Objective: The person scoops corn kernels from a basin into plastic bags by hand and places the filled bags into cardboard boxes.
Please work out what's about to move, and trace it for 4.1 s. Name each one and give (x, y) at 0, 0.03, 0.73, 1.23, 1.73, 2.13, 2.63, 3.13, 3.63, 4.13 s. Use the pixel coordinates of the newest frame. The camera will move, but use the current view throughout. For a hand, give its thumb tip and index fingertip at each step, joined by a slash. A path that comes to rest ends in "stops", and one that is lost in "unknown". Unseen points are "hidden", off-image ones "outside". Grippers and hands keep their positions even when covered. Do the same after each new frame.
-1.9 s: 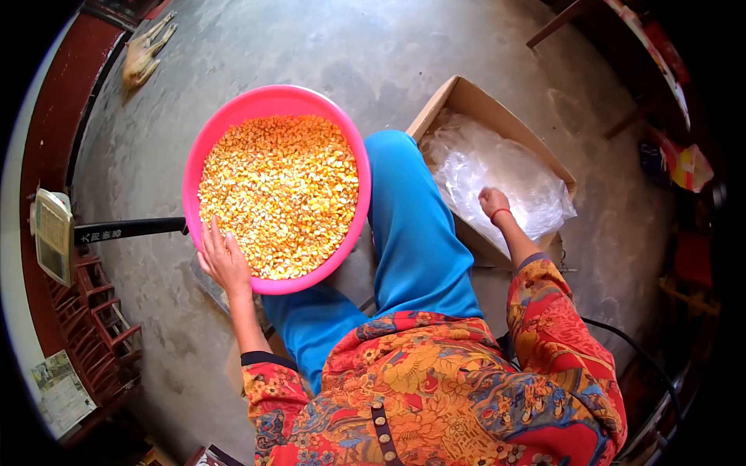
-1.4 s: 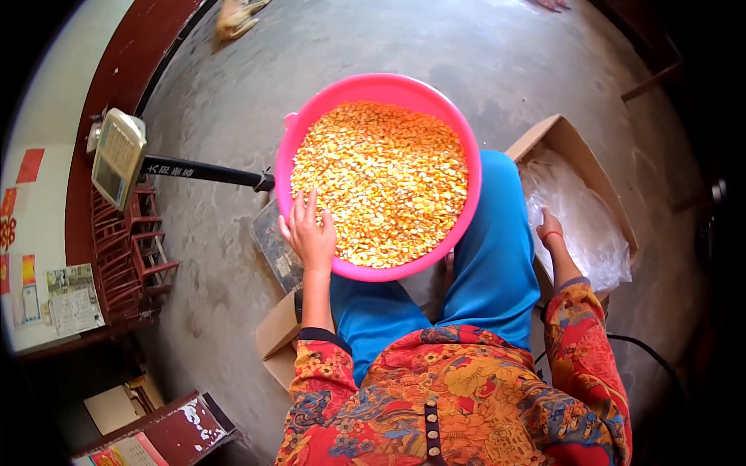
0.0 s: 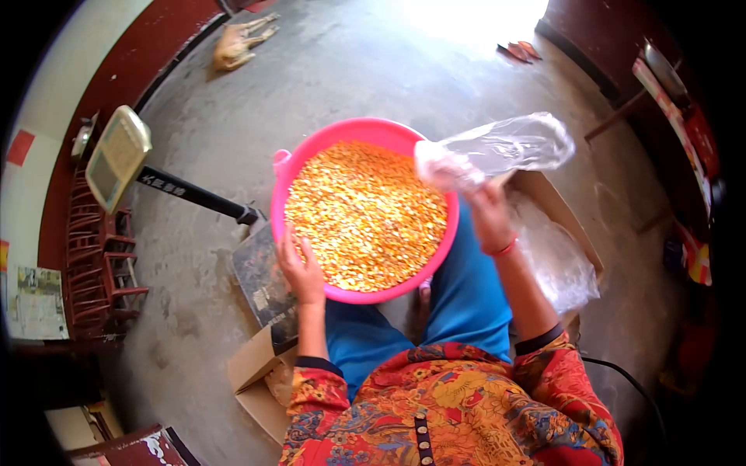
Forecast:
clear plastic bag: (495, 149) (478, 150) (330, 243) (348, 255) (362, 283) (329, 285) (333, 262) (337, 260) (336, 240) (340, 245)
left hand: (306, 240)/(293, 225) (307, 242)/(294, 228) (325, 263)/(328, 255) (323, 289)/(319, 276) (344, 289)/(346, 284) (265, 277)/(281, 269) (294, 257)/(292, 245) (310, 265)/(320, 252) (308, 250)/(297, 229) (314, 250)/(294, 224)
right hand: (463, 187)/(448, 167) (436, 193)/(422, 170) (368, 263)/(352, 227) (384, 229)/(376, 230) (377, 232)/(372, 214) (367, 291)/(370, 282) (381, 275)/(350, 256) (347, 260)/(322, 236) (373, 247)/(342, 227) (376, 257)/(359, 259)

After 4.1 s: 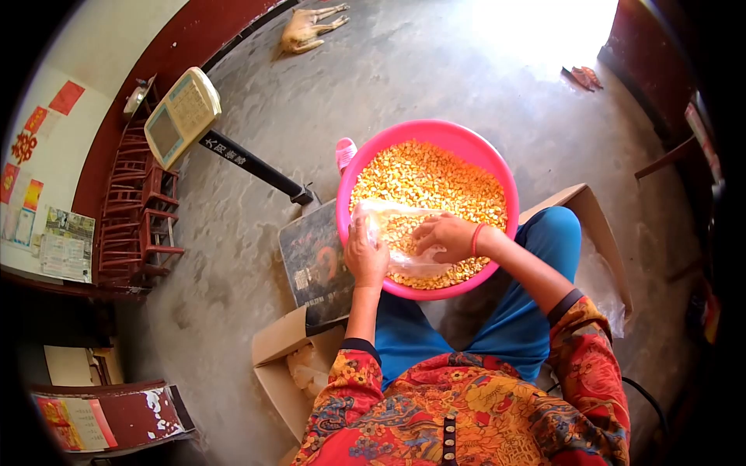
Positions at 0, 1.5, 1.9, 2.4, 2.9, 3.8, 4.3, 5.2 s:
clear plastic bag: (402, 239) (414, 251) (413, 241) stops
left hand: (375, 239)/(361, 210) (384, 231)/(374, 213) stops
right hand: (435, 255)/(418, 254) (392, 223)/(387, 224) (426, 170)/(421, 166) (423, 198)/(422, 188) (430, 170)/(427, 181) (409, 180)/(403, 179) (452, 180)/(451, 176) (425, 164)/(419, 172)

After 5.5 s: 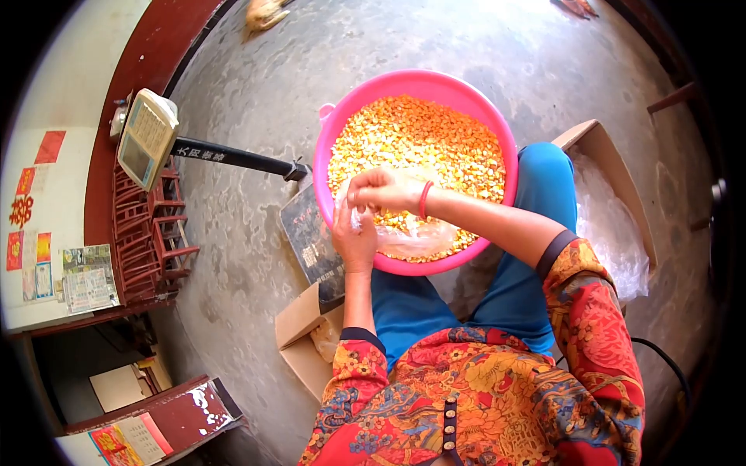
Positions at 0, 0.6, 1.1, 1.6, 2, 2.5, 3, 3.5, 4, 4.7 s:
clear plastic bag: (401, 224) (399, 209) (399, 209) (399, 210) (399, 209) (402, 221) (398, 209) (398, 210) (398, 210) (403, 218)
right hand: (352, 200)/(350, 207) (428, 117)/(429, 120) (411, 143)/(415, 137) (405, 155)/(411, 154) (404, 123)/(399, 131) (366, 208)/(365, 210) (427, 120)/(430, 117) (400, 156)/(410, 151) (409, 128)/(405, 136) (369, 205)/(369, 208)

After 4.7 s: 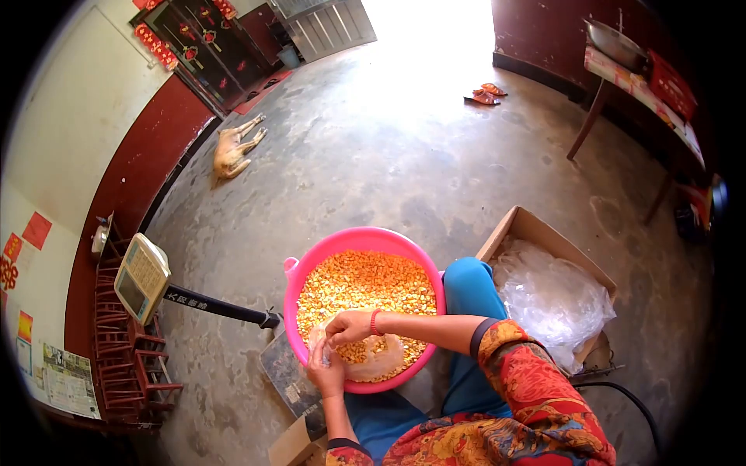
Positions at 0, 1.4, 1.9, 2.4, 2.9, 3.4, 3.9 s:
right hand: (331, 343)/(332, 345) (361, 304)/(367, 299) (345, 273)/(348, 283) (335, 336)/(335, 338) (372, 266)/(367, 264) (359, 295)/(363, 288) (356, 277)/(356, 284)

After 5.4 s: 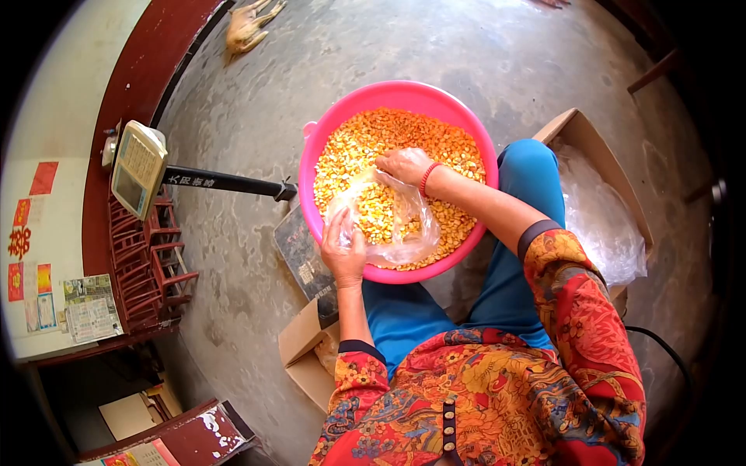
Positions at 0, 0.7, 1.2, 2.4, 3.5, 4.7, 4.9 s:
right hand: (378, 175)/(385, 168) (357, 145)/(356, 157) (351, 202)/(344, 204) (381, 141)/(378, 149) (401, 137)/(399, 131) (350, 198)/(344, 202) (369, 213)/(369, 213)

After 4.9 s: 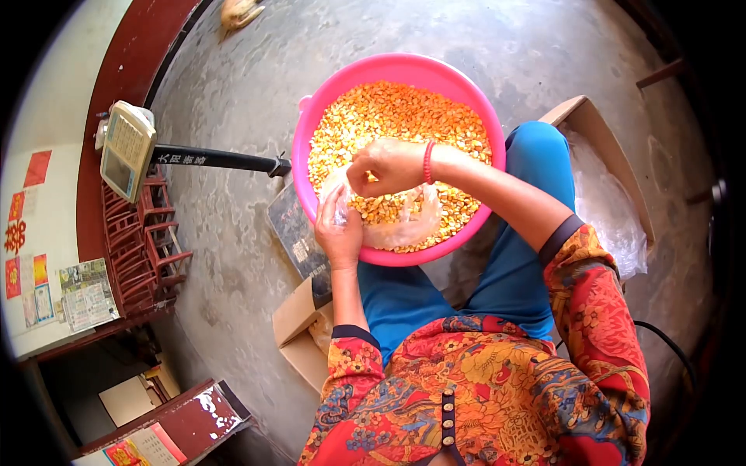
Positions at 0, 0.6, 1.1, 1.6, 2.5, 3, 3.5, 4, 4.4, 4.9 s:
clear plastic bag: (384, 207) (374, 201) (366, 190) (371, 197) (373, 196) (374, 198) (374, 208) (376, 191) stops
left hand: (348, 209)/(342, 188) (317, 189)/(309, 171) (328, 209)/(312, 177) (329, 214)/(308, 183) (336, 210)/(311, 184) (341, 208)/(307, 185) (345, 205)/(310, 181) (347, 208)/(330, 183) (351, 208)/(343, 187) (349, 209)/(342, 187)
right hand: (367, 191)/(366, 191) (373, 156)/(375, 156) (407, 133)/(379, 126) (392, 183)/(392, 192) (394, 147)/(394, 138) (331, 122)/(332, 137) (349, 193)/(346, 192) (421, 143)/(398, 141) (422, 94)/(406, 88) (407, 140)/(412, 132)

